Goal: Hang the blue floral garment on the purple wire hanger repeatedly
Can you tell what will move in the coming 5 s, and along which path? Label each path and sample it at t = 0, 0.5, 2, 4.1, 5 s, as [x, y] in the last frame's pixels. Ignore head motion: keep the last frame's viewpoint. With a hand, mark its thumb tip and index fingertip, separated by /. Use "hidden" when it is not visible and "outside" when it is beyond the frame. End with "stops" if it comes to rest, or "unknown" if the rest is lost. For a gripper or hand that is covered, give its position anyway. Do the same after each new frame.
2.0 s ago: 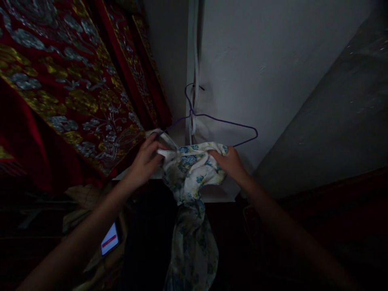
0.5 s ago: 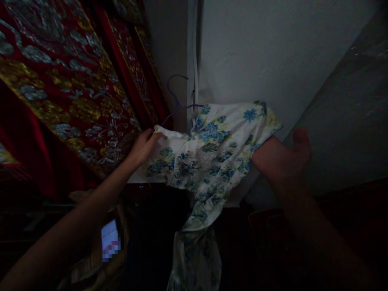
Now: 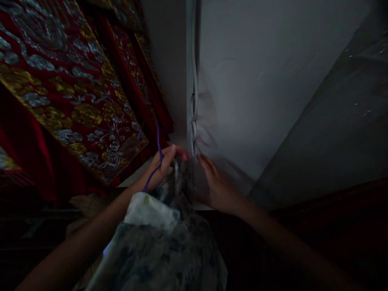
blue floral garment: [167, 238] [193, 188] [188, 195] [199, 188] [204, 230]
purple wire hanger: [158, 166] [216, 133] [199, 133] stops
left hand: [177, 145]/[188, 162] [162, 166]/[178, 167] [174, 220]/[157, 208] [149, 178]/[151, 177] [195, 205]/[203, 193]
right hand: [194, 195]/[196, 158] [238, 168]/[246, 138] [207, 202]/[211, 216] [197, 204]/[200, 220] [216, 208]/[199, 215]

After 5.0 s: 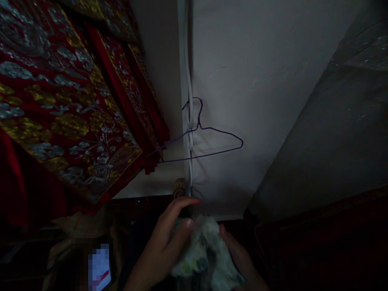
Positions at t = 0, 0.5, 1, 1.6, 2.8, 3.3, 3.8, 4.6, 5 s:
blue floral garment: [203, 255] [211, 256] [186, 218] [198, 229] [222, 213] [214, 203] [221, 248] [165, 261] [194, 196]
purple wire hanger: [199, 139] [199, 139] [199, 139] [211, 148] [197, 134] [201, 135] [185, 150] [151, 192] [185, 124]
left hand: [192, 224]/[201, 209] [183, 247]/[177, 247] [154, 213]/[152, 223] [166, 156]/[174, 149] [168, 144]/[166, 156] [160, 147]/[156, 159] [173, 151]/[193, 153] [136, 192]/[142, 195] [152, 197]/[158, 178]
right hand: [216, 226]/[198, 234] [227, 238]/[222, 226] unknown

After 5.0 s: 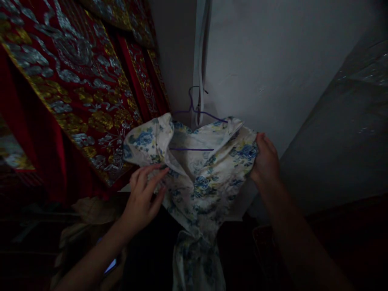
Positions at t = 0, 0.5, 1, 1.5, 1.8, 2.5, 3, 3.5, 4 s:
blue floral garment: [200, 190] [202, 207] [195, 190] [198, 200] [200, 201] [200, 202] [200, 198] [200, 199] [210, 198]
purple wire hanger: [194, 125] [197, 142] stops
left hand: [162, 188]/[169, 172] [191, 204]/[194, 203] [194, 216]/[199, 214] [194, 217]/[190, 212] [200, 218]/[200, 223] [203, 219]/[196, 232] [213, 215]/[211, 224] [213, 221]/[212, 228] [191, 152]/[189, 155]
right hand: [259, 133]/[253, 137] [271, 171]/[267, 168] [194, 215]/[195, 209] [200, 219]/[200, 221] [202, 221]/[200, 222] [202, 224]/[203, 231] [214, 227]/[214, 234] [213, 228]/[213, 234] [215, 222]/[216, 229]

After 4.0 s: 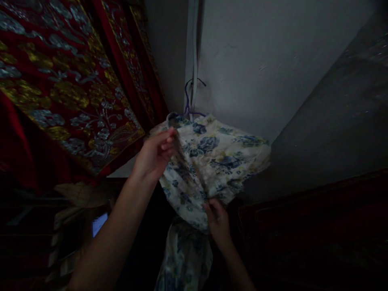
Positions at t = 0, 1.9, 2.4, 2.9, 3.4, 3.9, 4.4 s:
blue floral garment: [200, 182] [177, 214] [206, 219] [188, 234] [187, 198] [186, 202] [184, 204]
purple wire hanger: [189, 112] [189, 112] [189, 112] [189, 112] [189, 112] [189, 112] [195, 131]
left hand: [181, 135]/[179, 138] [143, 190]/[140, 186] [206, 262]/[222, 272] [173, 249]/[187, 234] [158, 199]/[153, 201] [157, 193]/[151, 196] [150, 146]/[160, 131]
right hand: [204, 203]/[205, 210] [205, 191]/[200, 195] [229, 184]/[203, 192] [179, 267]/[187, 266] [203, 150]/[196, 135] [212, 150]/[219, 156] [209, 162]/[207, 164]

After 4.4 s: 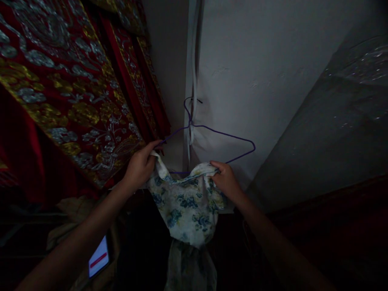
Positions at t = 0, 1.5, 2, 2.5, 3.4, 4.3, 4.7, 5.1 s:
blue floral garment: [188, 217] [206, 195] [201, 191] [192, 195] [184, 195] [180, 201] stops
purple wire hanger: [197, 143] [191, 132] [190, 130] [137, 134] [204, 139] [196, 129] stops
left hand: [153, 157]/[163, 143] [162, 131]/[161, 142] [158, 134]/[160, 137] [151, 129]/[152, 129] [151, 171]/[163, 169] [169, 221]/[164, 212] [174, 227]/[169, 214] [177, 229]/[174, 216]

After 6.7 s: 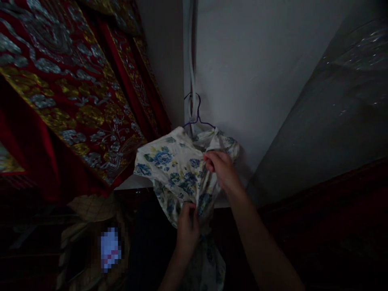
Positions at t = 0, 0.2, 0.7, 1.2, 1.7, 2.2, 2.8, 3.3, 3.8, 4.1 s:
blue floral garment: [188, 186] [194, 183] [199, 188] [198, 189] [194, 210] [208, 227] [194, 205] [203, 207] [212, 218] [202, 211]
left hand: [196, 209]/[200, 211] [197, 202]/[200, 202] [189, 133]/[189, 135] unknown
right hand: [206, 152]/[205, 159] [201, 135]/[199, 143] [200, 149]/[198, 157] [196, 205]/[198, 217] [197, 226]/[198, 233] [211, 199]/[197, 202] [200, 158]/[200, 145] [226, 153]/[227, 159] [229, 151]/[235, 159] [229, 157]/[232, 162]

